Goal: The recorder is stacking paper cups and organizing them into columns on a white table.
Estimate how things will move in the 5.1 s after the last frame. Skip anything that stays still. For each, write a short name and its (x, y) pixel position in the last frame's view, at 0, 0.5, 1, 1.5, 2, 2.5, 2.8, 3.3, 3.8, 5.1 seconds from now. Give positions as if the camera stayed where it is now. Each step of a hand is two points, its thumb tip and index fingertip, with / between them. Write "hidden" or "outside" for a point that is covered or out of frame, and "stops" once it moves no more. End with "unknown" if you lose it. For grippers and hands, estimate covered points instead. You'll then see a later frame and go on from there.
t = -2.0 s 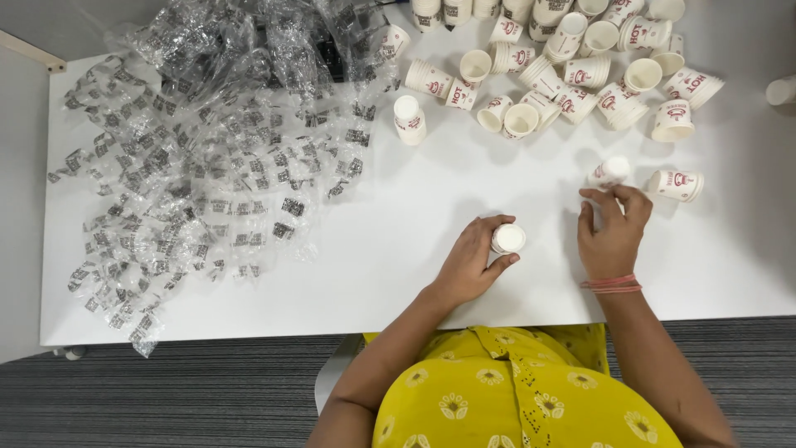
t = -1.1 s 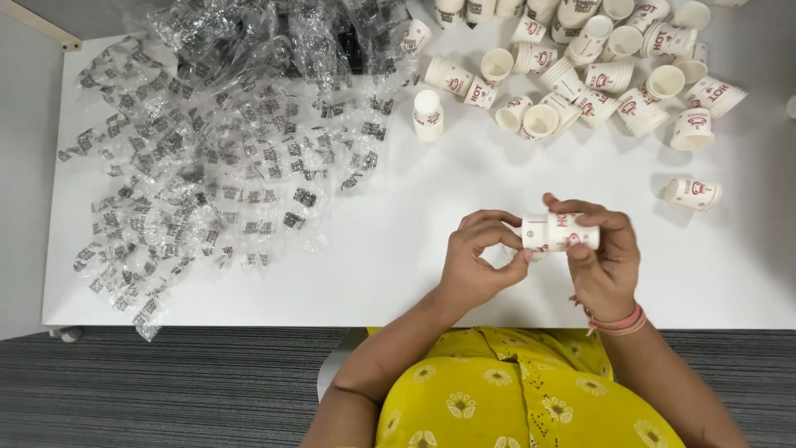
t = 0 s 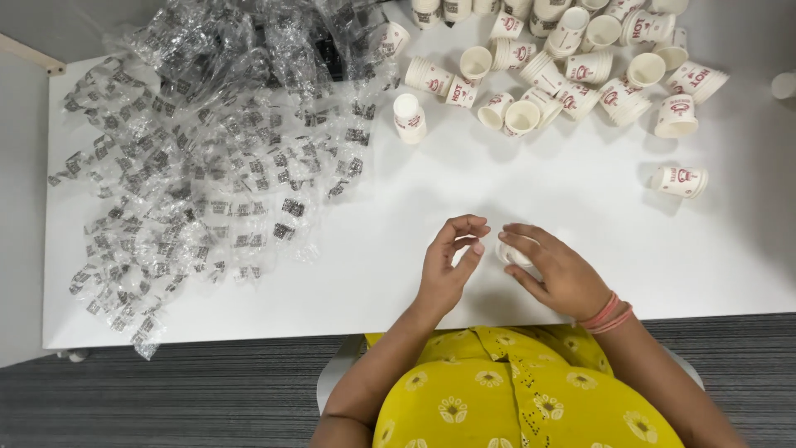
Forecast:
tall stack of upside-down paper cups: (512, 253) (519, 253) (519, 253) (519, 253) (519, 253) (519, 253) (442, 255) (475, 241) (471, 242) (475, 249)
short bunch of red-printed paper cups: (679, 180) (675, 189) (555, 244) (607, 247) (480, 297) (471, 275) (479, 245) (479, 245) (478, 247) hidden
left hand: (480, 245)/(482, 223) (483, 247)/(485, 224) (537, 273)/(536, 260) (451, 230)/(450, 236) (450, 231)/(455, 234) (353, 242)/(360, 249) (377, 253)/(381, 253) (438, 218)/(443, 221) (393, 234)/(397, 238) (457, 241)/(467, 215)
right hand: (507, 273)/(501, 234) (650, 198)/(662, 170) (568, 261)/(583, 250) (607, 271)/(637, 250) (520, 266)/(520, 240) (473, 284)/(456, 261) (465, 268)/(457, 231) (485, 261)/(490, 223) (482, 266)/(475, 240) (481, 267)/(477, 235)

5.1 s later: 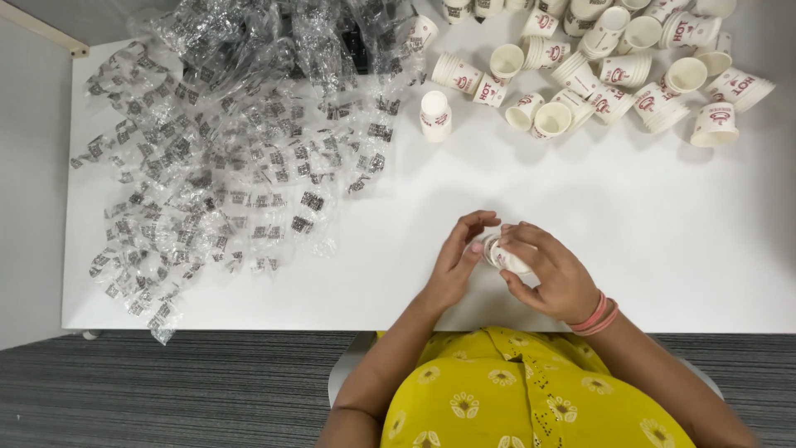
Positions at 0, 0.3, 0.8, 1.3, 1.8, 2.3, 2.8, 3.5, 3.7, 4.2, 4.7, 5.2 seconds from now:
short bunch of red-printed paper cups: (552, 119) (552, 119) (522, 188) (554, 226) (525, 240) (525, 258) hidden hidden hidden hidden hidden hidden
short bunch of red-printed paper cups: (573, 107) (573, 107) (573, 107) (573, 107) (573, 107) (573, 107) (573, 107) (573, 107) (573, 107) (573, 107) (551, 192) (580, 217)
left hand: (481, 243)/(491, 216) (468, 263)/(479, 215) (462, 240)/(462, 221) (512, 238)/(505, 231) (510, 260)/(505, 252) (389, 217)/(389, 216) (500, 271)/(494, 267) (503, 293)/(498, 283) (477, 272)/(472, 243) (524, 294)/(513, 242) (504, 262)/(499, 221) (505, 237)/(504, 235)
right hand: (504, 270)/(503, 238) (516, 263)/(519, 224) (530, 184)/(537, 183) (550, 251)/(566, 219) (519, 260)/(530, 223) (513, 277)/(503, 251) (510, 282)/(518, 235) (515, 311)/(531, 254) (535, 309)/(551, 269) (537, 195)/(547, 153) (554, 208)/(571, 160) (569, 245)/(574, 208)

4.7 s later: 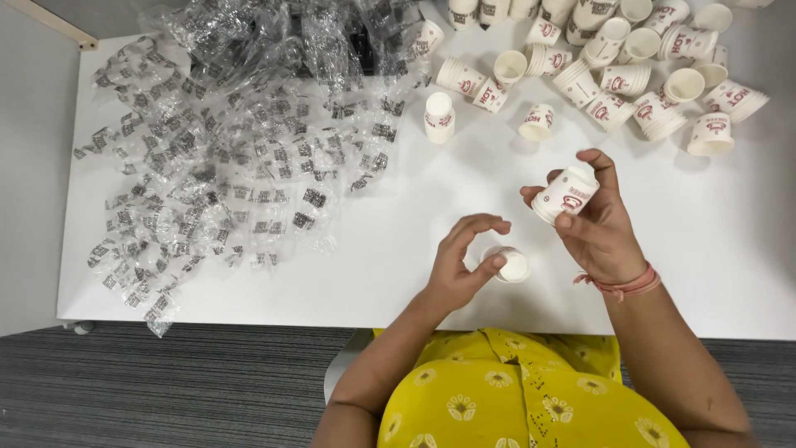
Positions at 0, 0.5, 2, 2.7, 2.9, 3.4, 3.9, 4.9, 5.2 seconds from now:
tall stack of upside-down paper cups: (509, 264) (509, 264) (509, 264) (515, 270) (522, 274) (519, 271) (514, 206) stops
short bunch of red-printed paper cups: (565, 194) (595, 216) (524, 256) hidden hidden hidden hidden hidden hidden
small red-printed paper cup bunch: (536, 122) (536, 122) (536, 122) (536, 122) (536, 122) (536, 122) (569, 198) hidden hidden
left hand: (509, 264)/(504, 224) (509, 240)/(509, 238) (422, 235)/(419, 242) (506, 321)/(495, 228) (515, 301)/(509, 231) (524, 297)/(519, 241) (524, 230)/(509, 188) stops
right hand: (561, 212)/(579, 165) (575, 250)/(581, 213) (521, 300)/(513, 266) (511, 296)/(503, 268) (507, 298)/(517, 267) (541, 157)/(563, 119) (547, 220)/(544, 208) (545, 220)/(557, 193) (486, 133)/(495, 85)

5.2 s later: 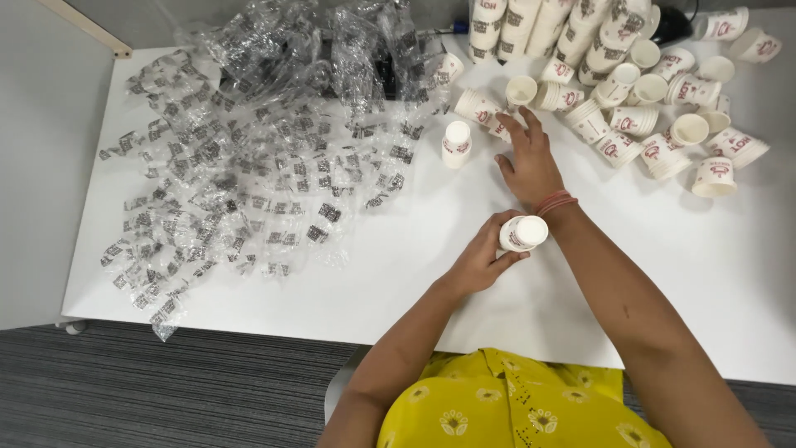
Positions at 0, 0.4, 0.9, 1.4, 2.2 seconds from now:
tall stack of upside-down paper cups: (524, 233) (528, 232) (529, 245) (539, 237) (486, 248)
paper cup with red HOT print: (504, 126) (556, 187) (537, 245) hidden hidden
left hand: (526, 254)/(518, 216) (528, 256)/(521, 215) (527, 266)/(527, 222) (511, 269)/(503, 212) (512, 256)/(496, 230)
right hand: (499, 159)/(510, 114) (552, 188)/(573, 171) (515, 251)/(526, 226) (506, 246)/(524, 219) (484, 266)/(493, 222)

